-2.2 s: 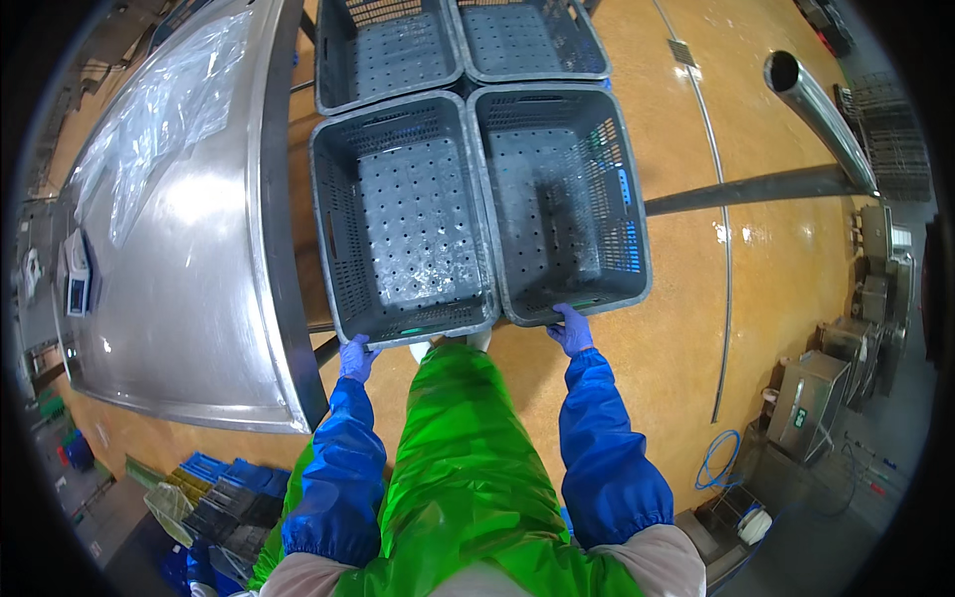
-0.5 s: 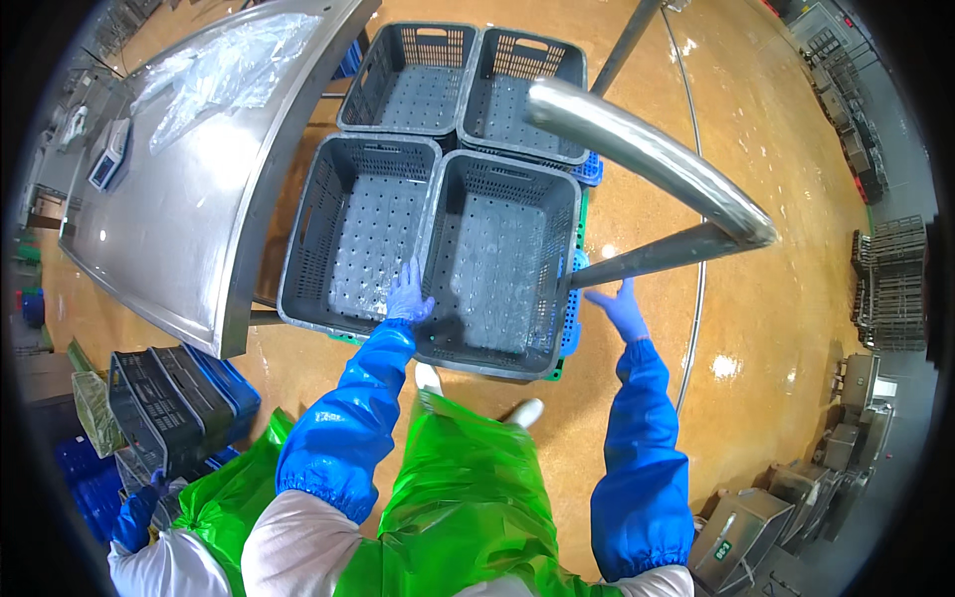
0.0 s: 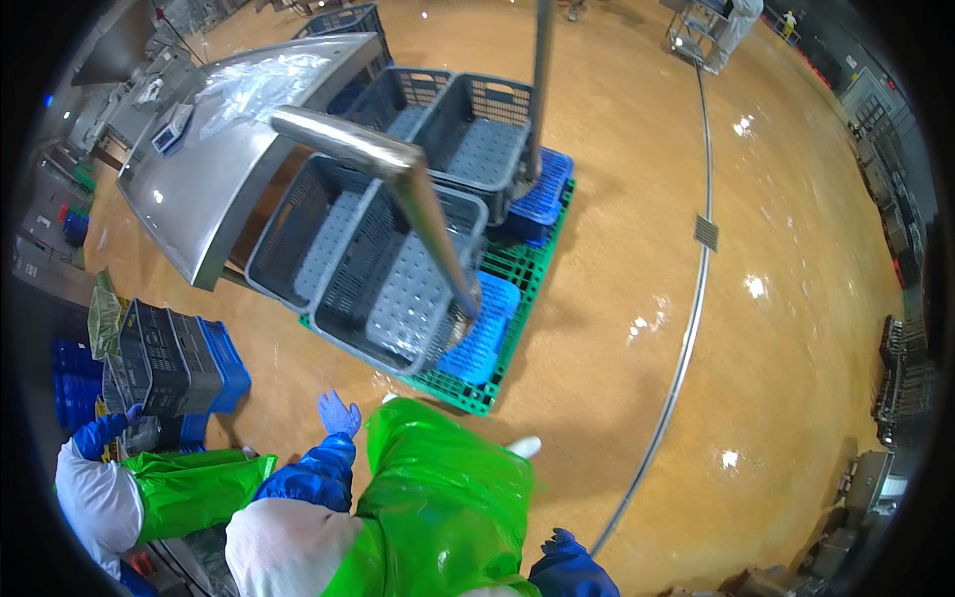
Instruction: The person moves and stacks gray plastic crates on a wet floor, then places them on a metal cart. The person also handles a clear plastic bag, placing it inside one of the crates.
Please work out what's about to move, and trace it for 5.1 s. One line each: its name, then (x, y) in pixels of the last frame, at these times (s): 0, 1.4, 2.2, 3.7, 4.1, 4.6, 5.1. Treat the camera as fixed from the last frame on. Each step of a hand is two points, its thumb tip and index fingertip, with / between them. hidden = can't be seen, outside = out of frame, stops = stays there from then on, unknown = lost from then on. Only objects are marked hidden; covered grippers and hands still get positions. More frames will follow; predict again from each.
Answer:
left hand: (354, 408)/(335, 392) (566, 207)/(561, 215) (564, 123)/(561, 131) (458, 92)/(458, 98) (459, 98)/(459, 103) (455, 68)/(439, 71) (453, 68)/(445, 73)
right hand: (557, 523)/(554, 527) (717, 317)/(718, 319) (676, 124)/(676, 131) (534, 18)/(537, 22) (542, 17)/(545, 22) (536, 24)/(539, 28) (529, 33)/(527, 36)

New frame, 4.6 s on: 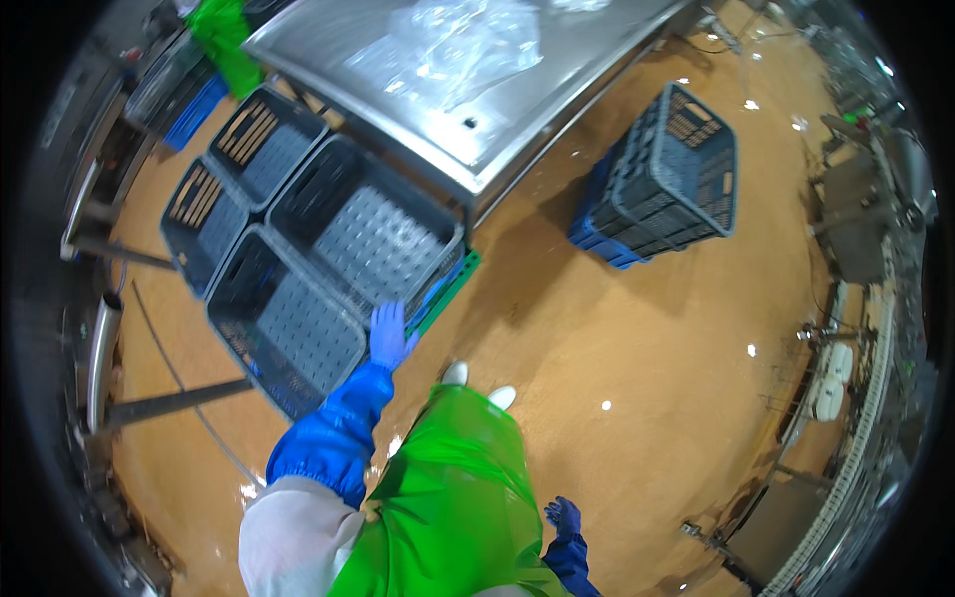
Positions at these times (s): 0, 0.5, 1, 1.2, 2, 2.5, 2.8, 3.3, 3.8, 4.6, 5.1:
clear plastic bag: (440, 52) (440, 52) (440, 52) (440, 52) (503, 21) (523, 218) (533, 312) (489, 418) (478, 403) (465, 374) (464, 407)
left hand: (415, 332)/(401, 304) (464, 335)/(462, 320) (483, 142)/(467, 131) (455, 101)/(417, 78) (535, 0)/(499, 9) (579, 337)/(554, 353) (535, 459)/(531, 458) (475, 435)/(476, 453) (447, 479)/(447, 475) (444, 453)/(450, 450) (455, 501)/(448, 503)
right hand: (561, 498)/(556, 498) (558, 479)/(560, 474) (631, 411)/(626, 413) (668, 362)/(664, 363) (635, 160)/(641, 128) (585, 213)/(565, 204) (574, 339)/(548, 338) (491, 434)/(437, 431) (427, 360)/(431, 361) (381, 318)/(367, 311) (384, 371)/(376, 362)

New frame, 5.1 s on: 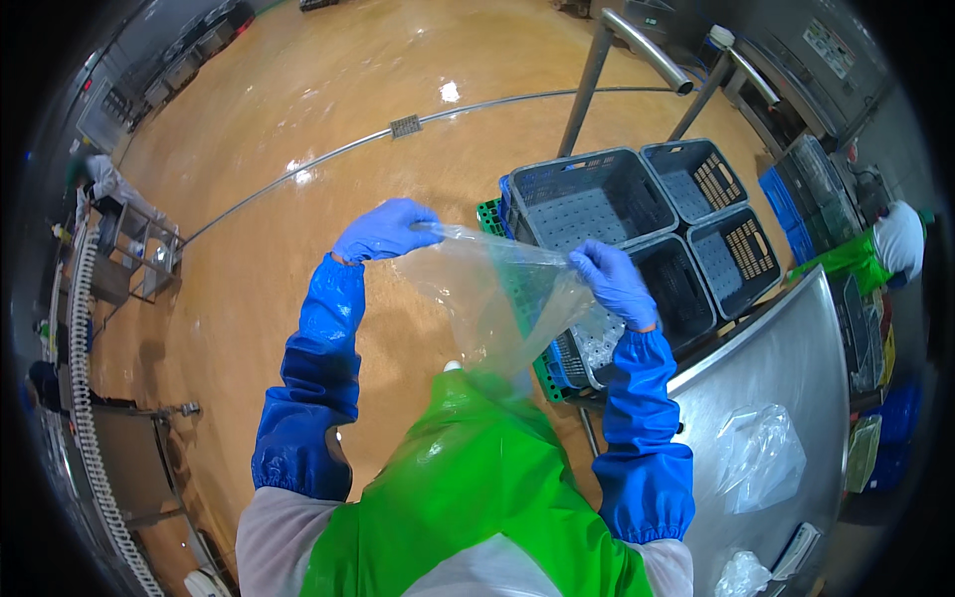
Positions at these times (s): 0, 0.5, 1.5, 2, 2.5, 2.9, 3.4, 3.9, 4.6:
clear plastic bag: (492, 298) (595, 256) (567, 266) (569, 256) (553, 291) (549, 285) (541, 282) (533, 293) (543, 303)
left hand: (445, 238)/(441, 234) (484, 275)/(489, 257) (510, 230)/(524, 224) (540, 229)/(513, 238) (569, 272)/(558, 268) (477, 220)/(465, 237) (521, 225)/(505, 235) (546, 244)/(543, 223) (563, 246)/(577, 219)
right hand: (569, 254)/(573, 254) (718, 169)/(710, 157) (621, 200)/(617, 208) (620, 199)/(640, 187) (572, 257)/(566, 264) (662, 266)/(653, 266) (583, 252)/(615, 220) (578, 225)/(580, 212) (584, 245)/(585, 228)

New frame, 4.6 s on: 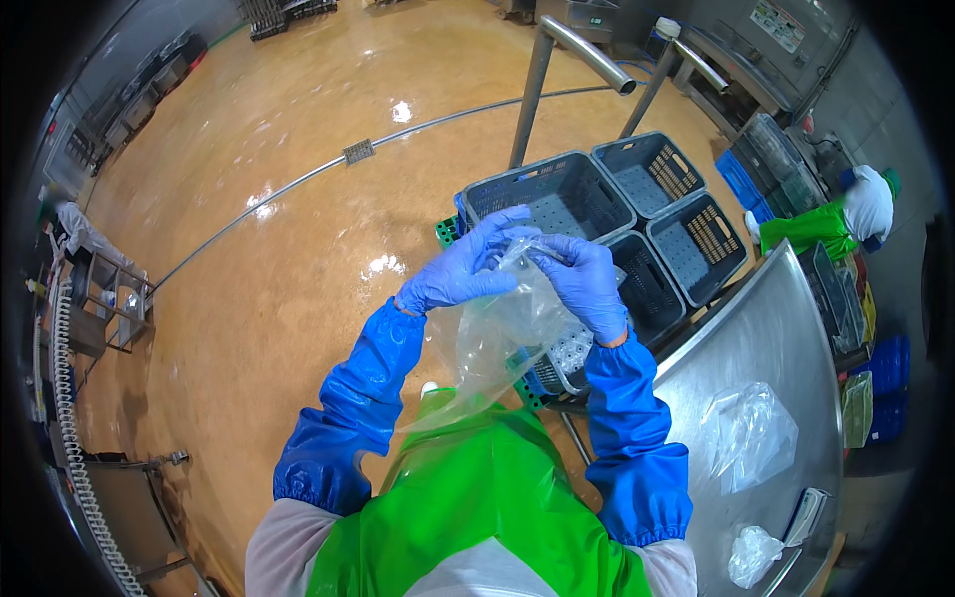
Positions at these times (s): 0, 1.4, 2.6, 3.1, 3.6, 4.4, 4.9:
clear plastic bag: (500, 321) (475, 273) (543, 187) (541, 201) (527, 177) (506, 156) (521, 169)
left hand: (511, 263)/(523, 234) (357, 203)/(359, 207) (606, 125)/(608, 136) (574, 165)/(584, 150) (549, 160)/(553, 169) (542, 140)/(551, 148) (552, 95)/(557, 97)
right hand: (533, 259)/(532, 241) (641, 284)/(639, 279) (553, 188)/(579, 191) (524, 248)/(532, 271) (531, 208)/(542, 226) (547, 169)/(555, 182) (616, 300)/(623, 312)

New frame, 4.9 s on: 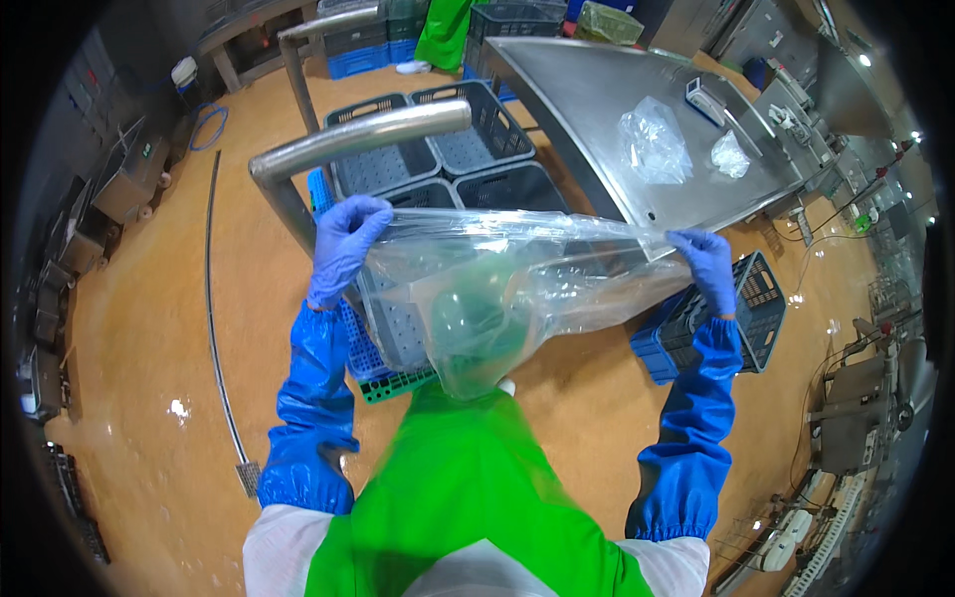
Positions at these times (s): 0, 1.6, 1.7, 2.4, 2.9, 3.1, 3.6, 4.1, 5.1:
gray perforated plastic crate: (418, 269) (408, 295) (409, 293) (388, 283) (387, 280) (395, 295) (409, 299) stops
clear plastic bag: (507, 291) (433, 292) (437, 289) (453, 281) (398, 303) (402, 321) (414, 316) (432, 323) (405, 317)
left hand: (395, 215)/(394, 210) (277, 258)/(268, 249) (274, 263)/(261, 253) (414, 232)/(394, 222) (323, 335)/(318, 336) (343, 358)/(340, 363) (281, 336)/(293, 350) (313, 324)/(274, 282) (310, 254)/(305, 266)
right hand: (670, 239)/(670, 236) (464, 341)/(465, 333) (466, 340)/(468, 333) (547, 256)/(537, 268) (456, 278)/(456, 279) (456, 302)/(465, 311) (523, 259)/(524, 271) (513, 251)/(513, 254) (473, 235)/(475, 242)

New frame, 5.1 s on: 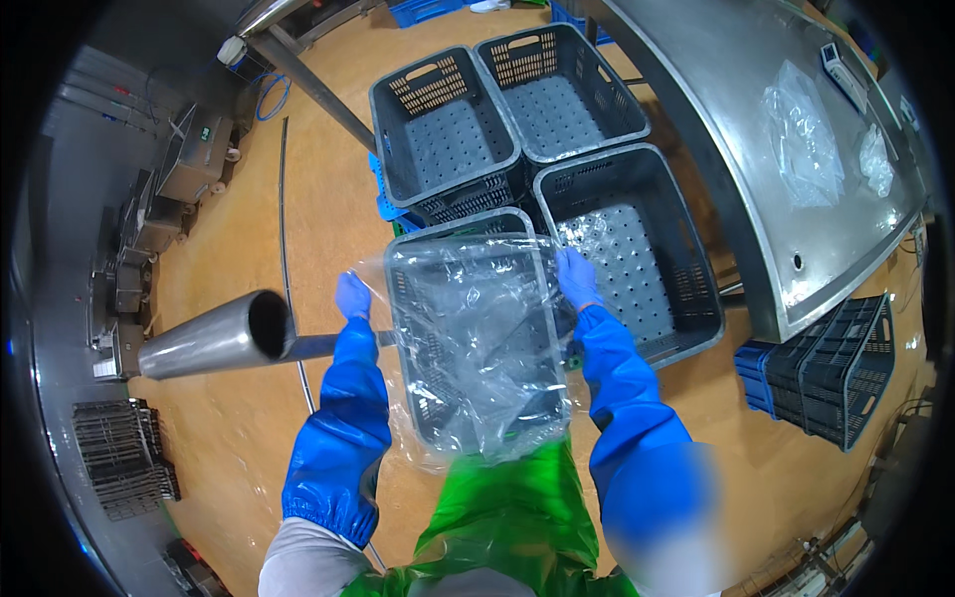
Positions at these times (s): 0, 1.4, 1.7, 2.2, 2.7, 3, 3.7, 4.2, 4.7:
clear plastic bag: (470, 343) (471, 323) (465, 333) (472, 329) (474, 339) (476, 326) (465, 329) (469, 319) (461, 321)
left hand: (356, 271)/(354, 281) (427, 408)/(451, 424) (412, 411)/(427, 405) (436, 420)/(443, 410) (464, 406)/(458, 392) (451, 389)/(440, 359) (438, 317)/(430, 297) (422, 407)/(412, 407) (424, 404)/(417, 404)
right hand: (558, 251)/(561, 257) (539, 391)/(526, 398) (561, 393)/(555, 392) (574, 393)/(563, 389) (492, 409)/(486, 402) (525, 361)/(527, 356) (481, 300)/(479, 283) (549, 374)/(563, 353) (543, 359)/(556, 339)

